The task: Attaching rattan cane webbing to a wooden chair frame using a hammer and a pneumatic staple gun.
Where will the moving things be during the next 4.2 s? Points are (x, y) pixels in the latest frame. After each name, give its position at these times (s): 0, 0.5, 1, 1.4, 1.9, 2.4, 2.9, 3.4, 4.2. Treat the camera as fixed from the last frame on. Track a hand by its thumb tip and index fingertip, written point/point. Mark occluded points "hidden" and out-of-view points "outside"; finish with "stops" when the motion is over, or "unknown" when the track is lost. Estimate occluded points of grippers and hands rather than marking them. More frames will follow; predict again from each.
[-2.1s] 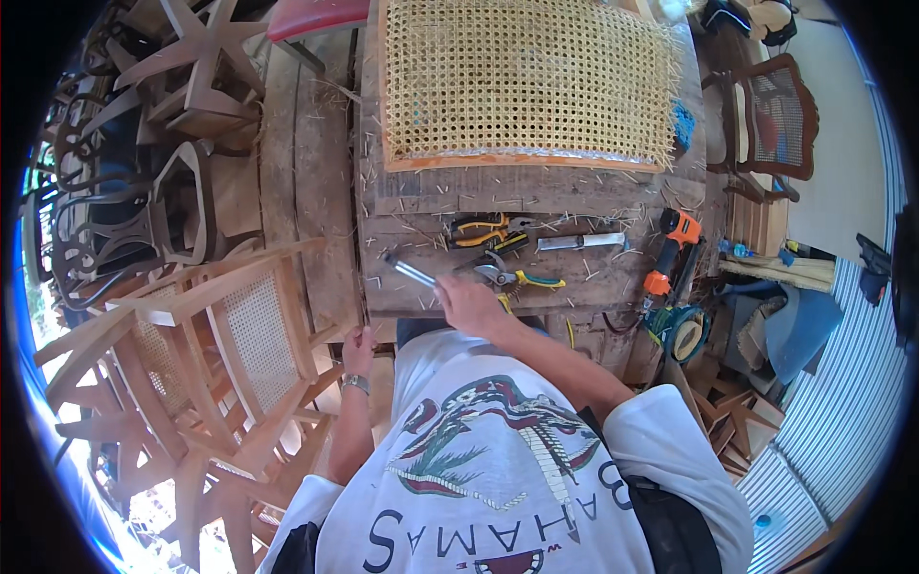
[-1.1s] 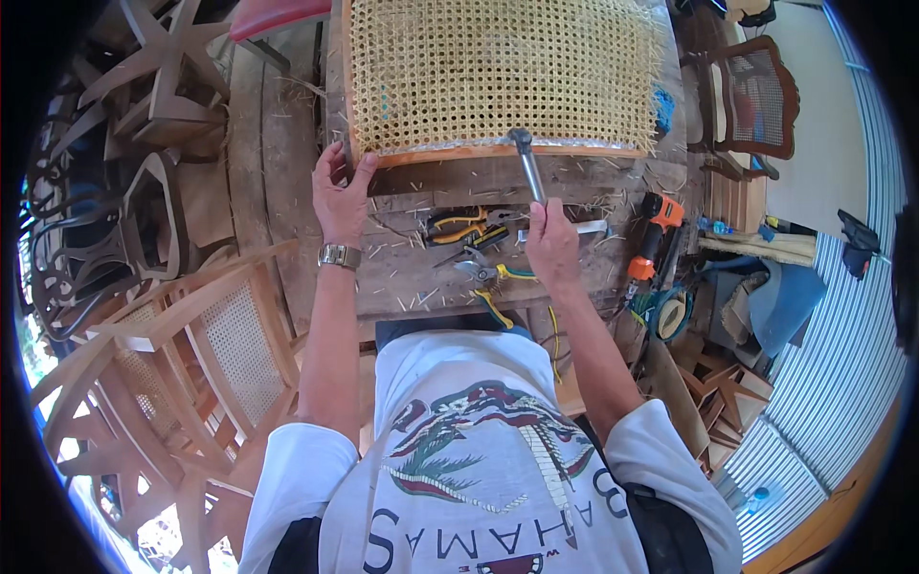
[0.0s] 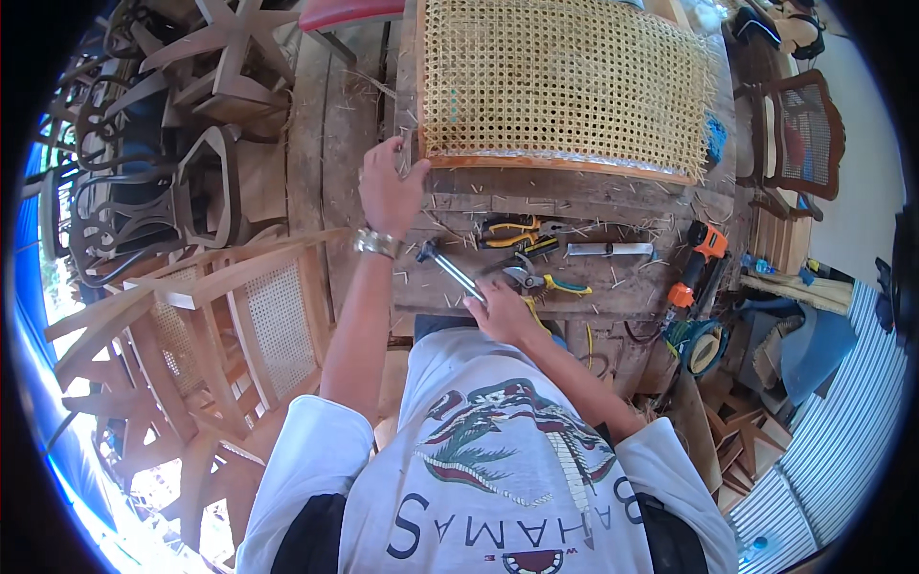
rattan cane webbing sheet: (566, 82) (566, 82) (566, 82) (566, 82) (566, 82) (566, 82) (566, 82) (579, 96) (595, 91)
left hand: (432, 164)/(412, 137) (511, 229)/(492, 181) (432, 151)/(389, 125) (437, 127)/(410, 108) (416, 157)/(407, 130) (426, 85)/(402, 58) (453, 14)/outside (515, 26)/outside (575, 24)/outside
right hand: (472, 298)/(478, 287) (481, 310)/(487, 294) (483, 311)/(495, 298) (506, 307)/(515, 292) (520, 266)/(531, 252) (507, 244)/(514, 224) (484, 103)/(494, 59) (666, 197)/(691, 180) (678, 40)/(691, 18)

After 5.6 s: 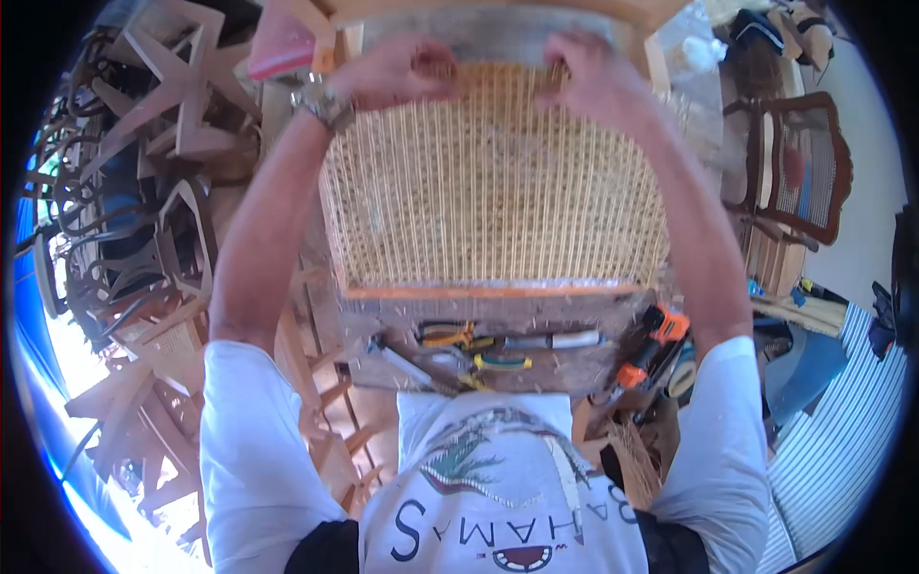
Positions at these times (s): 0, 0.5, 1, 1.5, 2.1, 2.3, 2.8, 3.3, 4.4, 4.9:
rattan cane webbing sheet: (495, 175) (497, 176) (503, 178) (505, 171) (493, 171) (489, 179) (489, 186) (503, 188) (511, 192) (497, 179)
left hand: (460, 95)/(445, 69) (468, 77)/(452, 65) (473, 83)/(452, 76) (484, 82)/(480, 59) (383, 111)/(374, 74) (379, 110)/(377, 79) (376, 113)/(371, 87) (477, 98)/(454, 75) (478, 93)/(457, 77) (487, 92)/(471, 74)
right hand: (542, 91)/(552, 60) (536, 86)/(535, 63) (528, 86)/(548, 77) (527, 83)/(542, 68) (532, 85)/(552, 73) (537, 88)/(556, 78) (538, 92)/(559, 84) (522, 95)/(527, 78) (622, 115)/(632, 91) (537, 99)/(537, 66)

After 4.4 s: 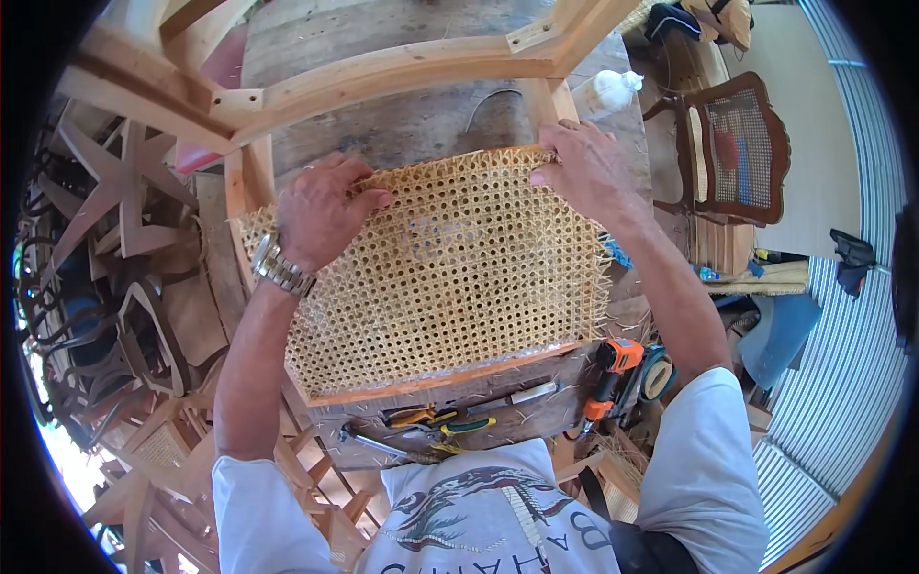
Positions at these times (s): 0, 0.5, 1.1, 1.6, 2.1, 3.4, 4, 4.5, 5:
rattan cane webbing sheet: (442, 273) (420, 274) (422, 272) (423, 266) (422, 269) (427, 269) (424, 262) (438, 250) (431, 250)
orange pneumatic staple gun: (610, 380) (610, 380) (610, 380) (610, 380) (610, 380) (610, 380) (610, 380) (610, 380) (609, 359)
left hand: (387, 194)/(366, 177) (396, 191)/(379, 174) (388, 175)/(376, 168) (389, 169)/(376, 161) (388, 170)/(376, 163) (407, 163)/(391, 153) (405, 155)/(383, 148) (392, 145)/(376, 140) (404, 154)/(387, 148)
right hand: (538, 178)/(545, 149) (448, 184)/(443, 149) (432, 168)/(442, 154) (419, 159)/(427, 140) (407, 173)/(427, 140) (415, 160)/(433, 153) (407, 157)/(431, 147) (665, 365)/(667, 363) (588, 372)/(616, 361)

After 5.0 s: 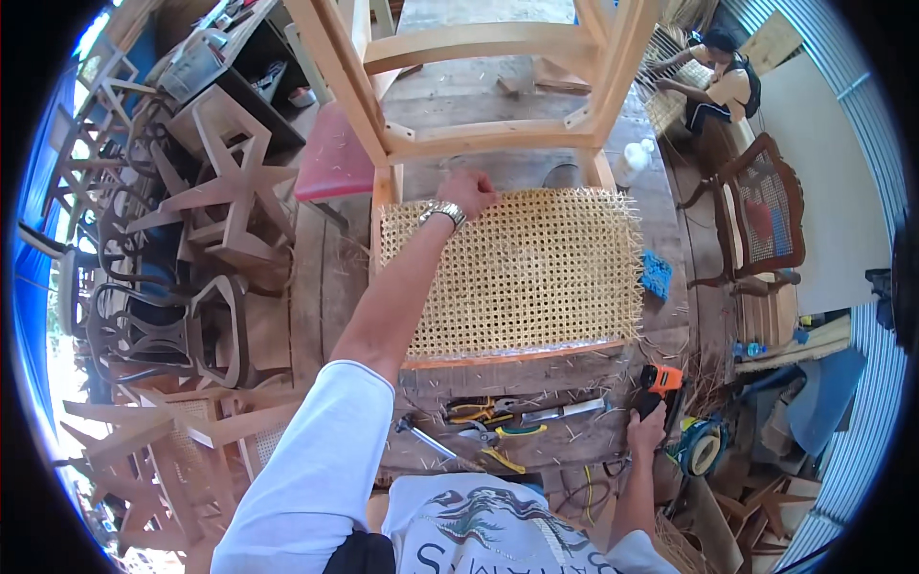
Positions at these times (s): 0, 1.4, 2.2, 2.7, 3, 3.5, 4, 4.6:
rattan cane webbing sheet: (510, 273) (509, 282) stops
orange pneumatic staple gun: (653, 395) (502, 225) (465, 217) (451, 217) (454, 218) (455, 216) (461, 225) (525, 346)
left hand: (498, 198)/(486, 194) (516, 202)/(506, 201) (521, 202)/(511, 201) (522, 202)/(513, 201) (523, 204)/(514, 202) (524, 207)/(518, 201) (522, 205)/(515, 199) (491, 209)/(488, 198)
right hand: (634, 411)/(660, 402) (541, 258)/(552, 256) (532, 249)/(542, 250) (531, 250)/(542, 252) (530, 250)/(541, 252) (528, 253)/(539, 253) (523, 253)/(534, 253) (586, 384)/(599, 385)

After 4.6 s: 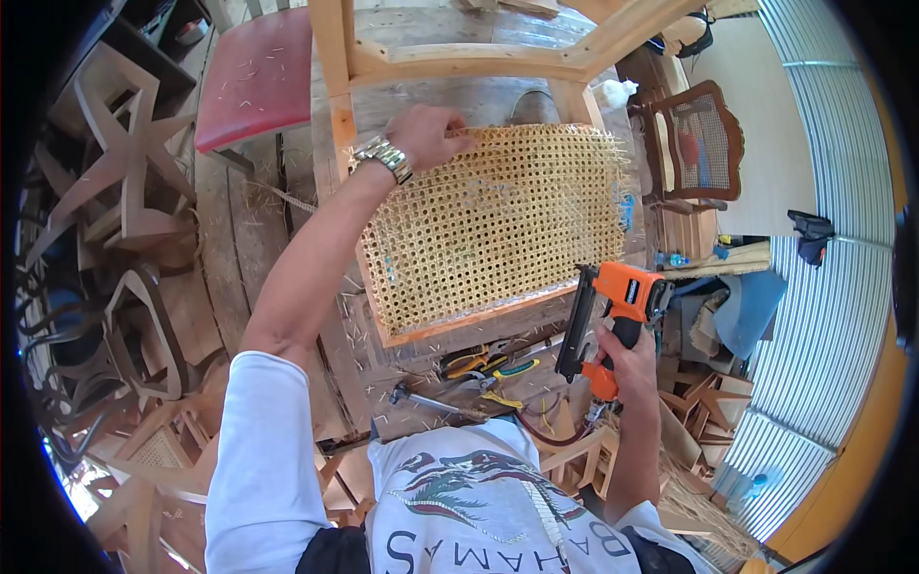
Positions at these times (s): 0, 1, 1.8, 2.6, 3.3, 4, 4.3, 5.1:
orange pneumatic staple gun: (615, 324) (548, 188) (542, 188) (526, 184) (524, 191) (514, 189) (512, 186) (505, 192)
left hand: (471, 142)/(461, 128) (466, 146)/(438, 137) (469, 145)/(445, 138) (470, 144)/(449, 135) (439, 153)/(413, 136) (443, 151)/(417, 137) (441, 150)/(416, 137) (415, 152)/(394, 141)
right hand: (600, 326)/(607, 324) (531, 199)/(537, 197) (527, 197)/(535, 198) (509, 198)/(521, 202) (507, 199)/(513, 200) (494, 200)/(502, 206) (493, 199)/(500, 205) (484, 201)/(493, 205)

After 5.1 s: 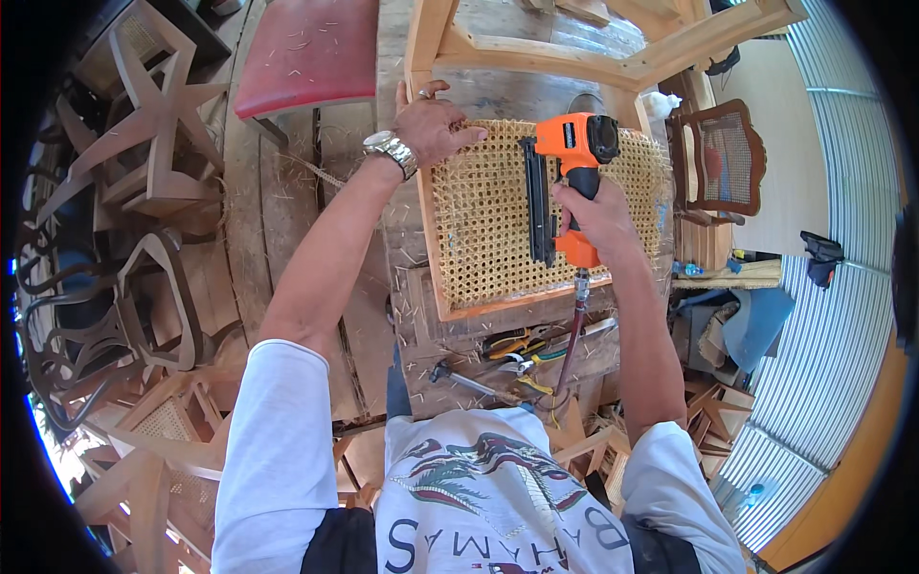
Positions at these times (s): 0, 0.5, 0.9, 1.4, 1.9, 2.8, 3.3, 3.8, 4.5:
orange pneumatic staple gun: (573, 182) (570, 179) (568, 177) (558, 183) (547, 182) (542, 184) (591, 225) (700, 349) (720, 292)
left hand: (486, 136)/(459, 123) (490, 139)/(462, 126) (488, 135)/(460, 128) (489, 137)/(462, 127) (488, 134)/(461, 133) (488, 132)/(462, 132) (483, 131)/(457, 134) (577, 118)/(541, 116) (604, 150)/(595, 126)
right hand: (554, 189)/(560, 193) (549, 186)/(556, 194) (546, 184)/(553, 189) (536, 190)/(543, 193) (529, 196)/(535, 197) (520, 192)/(527, 195) (582, 242)/(587, 231) (694, 349)/(696, 340) (715, 296)/(714, 290)

